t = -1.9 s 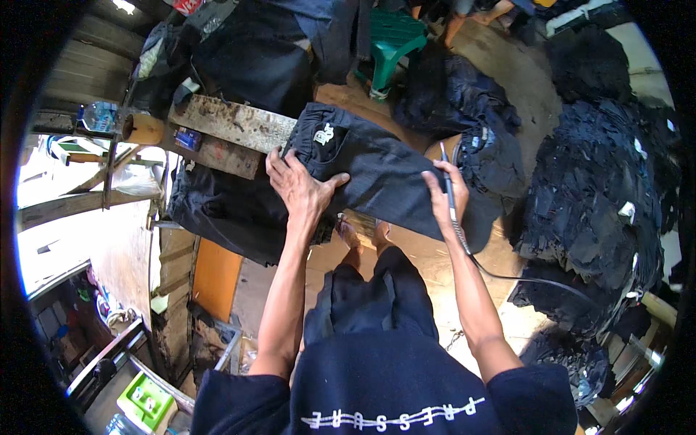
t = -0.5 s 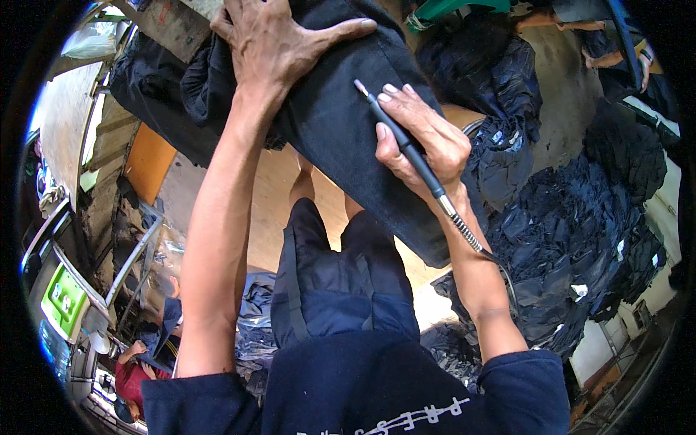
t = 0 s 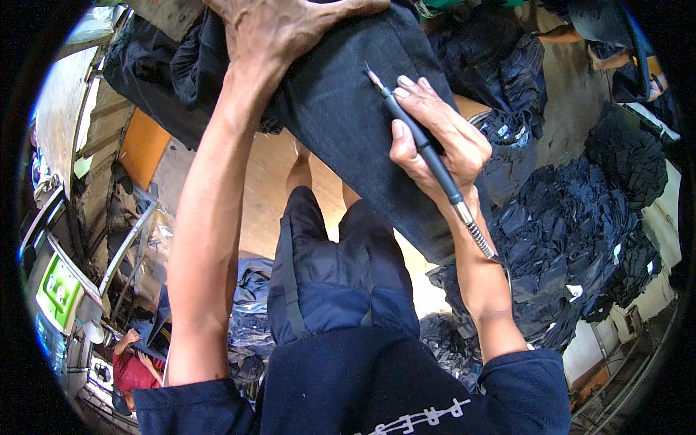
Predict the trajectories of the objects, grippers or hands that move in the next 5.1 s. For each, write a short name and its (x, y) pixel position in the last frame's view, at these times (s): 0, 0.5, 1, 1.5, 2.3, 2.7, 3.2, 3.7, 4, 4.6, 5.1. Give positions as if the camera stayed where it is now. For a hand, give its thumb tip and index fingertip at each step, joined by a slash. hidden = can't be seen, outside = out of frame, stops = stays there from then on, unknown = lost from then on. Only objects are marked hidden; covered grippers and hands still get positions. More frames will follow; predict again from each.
black trousers: (343, 103) (344, 102) (347, 103) (355, 92) (372, 109) (379, 123) (393, 186) (399, 193) stops
corded rotary grinding pen: (426, 150) (438, 159) (438, 158) (481, 192) (488, 201) (508, 224) (463, 258) (453, 263) (446, 267) (453, 261) (460, 255)
left hand: (368, 3)/outside (368, 3)/outside outside outside (401, 212)/(376, 192) (452, 207)/(488, 166) (481, 182)/(480, 164) (486, 182)/(483, 164) (488, 185)/(486, 164) (486, 183)/(484, 163) (487, 188)/(486, 168)
right hand: (398, 119)/(401, 92) (409, 128)/(414, 103) (411, 123)/(418, 98) (446, 149)/(479, 137) (467, 173)/(486, 163) (503, 193)/(505, 181) (455, 242)/(462, 232) (444, 248)/(448, 237) (436, 255)/(436, 243) (444, 249)/(446, 234) (451, 241)/(456, 228)

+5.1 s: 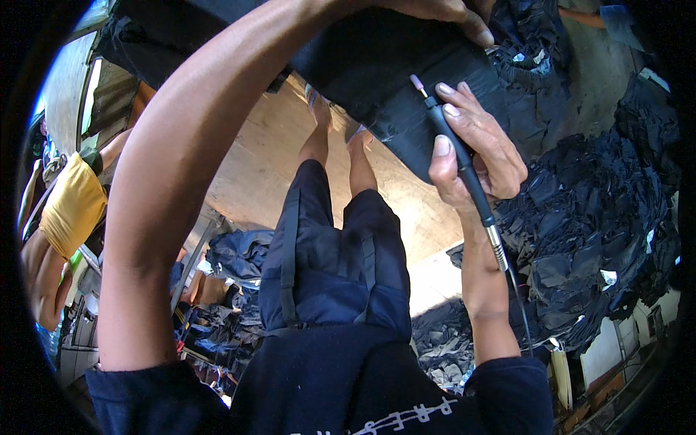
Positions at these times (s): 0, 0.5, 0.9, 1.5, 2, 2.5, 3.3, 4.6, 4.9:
black trousers: (343, 52) (341, 52) (338, 53) (340, 51) (341, 48) (336, 47) (335, 46) (329, 48) (330, 46)
corded rotary grinding pen: (461, 158) (455, 160) (444, 168) (442, 170) (468, 158) (475, 149) (486, 139) (474, 150) (483, 141)
left hand: (485, 43)/(478, 22) (485, 42)/(478, 21) (485, 42)/(477, 20) (485, 43)/(476, 21) (486, 42)/(475, 21) (470, 32)/outside stops
right hand: (443, 133)/(446, 104) (442, 139)/(441, 106) (425, 144)/(426, 118) (425, 147)/(422, 121) (452, 130)/(458, 100) (456, 128)/(457, 100) (472, 117)/(475, 87) (455, 127)/(457, 96) (468, 121)/(470, 88)

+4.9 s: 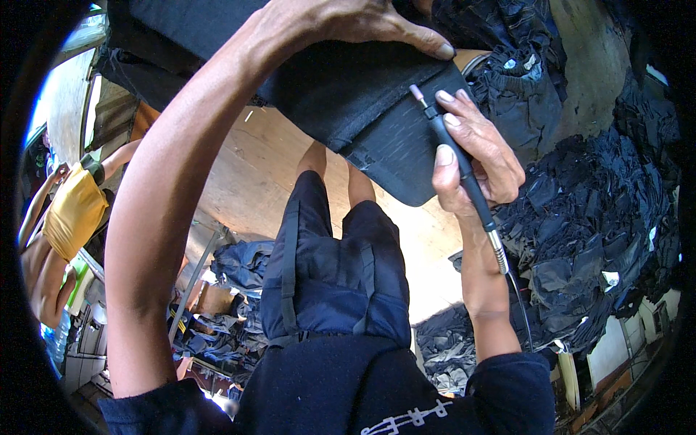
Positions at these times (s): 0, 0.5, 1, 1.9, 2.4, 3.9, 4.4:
black trousers: (310, 78) (316, 77) (317, 76) (313, 77) (308, 77) (256, 6) (330, 32)
corded rotary grinding pen: (459, 165) (467, 161) (477, 156) (465, 161) (454, 171) (490, 55) (548, 146)
left hand: (446, 54)/(415, 19) (447, 54)/(410, 18) (445, 55)/(408, 18) (448, 54)/(417, 22) (447, 54)/(417, 18) (308, 102)/(288, 83) (343, 160)/(325, 155)
right hand: (445, 146)/(445, 113) (451, 137)/(455, 108) (458, 127)/(467, 100) (450, 140)/(453, 110) (441, 150)/(439, 120) (418, 39)/(442, 22) (515, 125)/(522, 115)

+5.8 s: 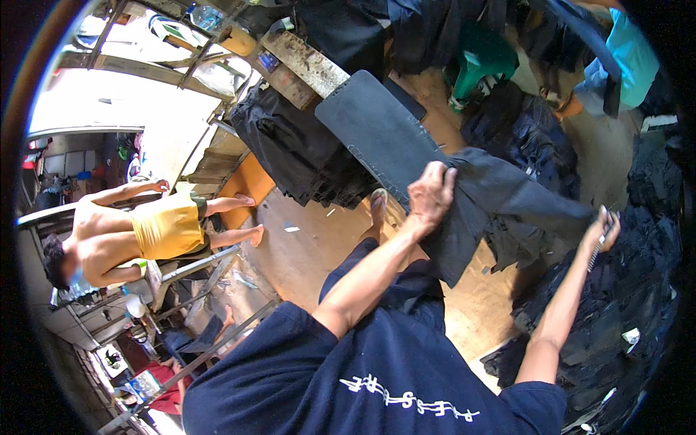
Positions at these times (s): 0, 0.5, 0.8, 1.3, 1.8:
black trousers: (484, 196) (432, 182) (388, 135) (372, 120) (364, 107)
corded rotary grinding pen: (604, 232) (457, 217) (395, 150) (406, 142) (361, 122)
left hand: (449, 170)/(440, 171) (401, 142)/(391, 139) (359, 76)/(354, 71) (351, 124)/(336, 102) (343, 121)/(327, 98)
right hand: (602, 210)/(607, 214) (431, 213)/(442, 200) (375, 150)/(385, 133) (397, 121)/(396, 117) (352, 116)/(349, 105)

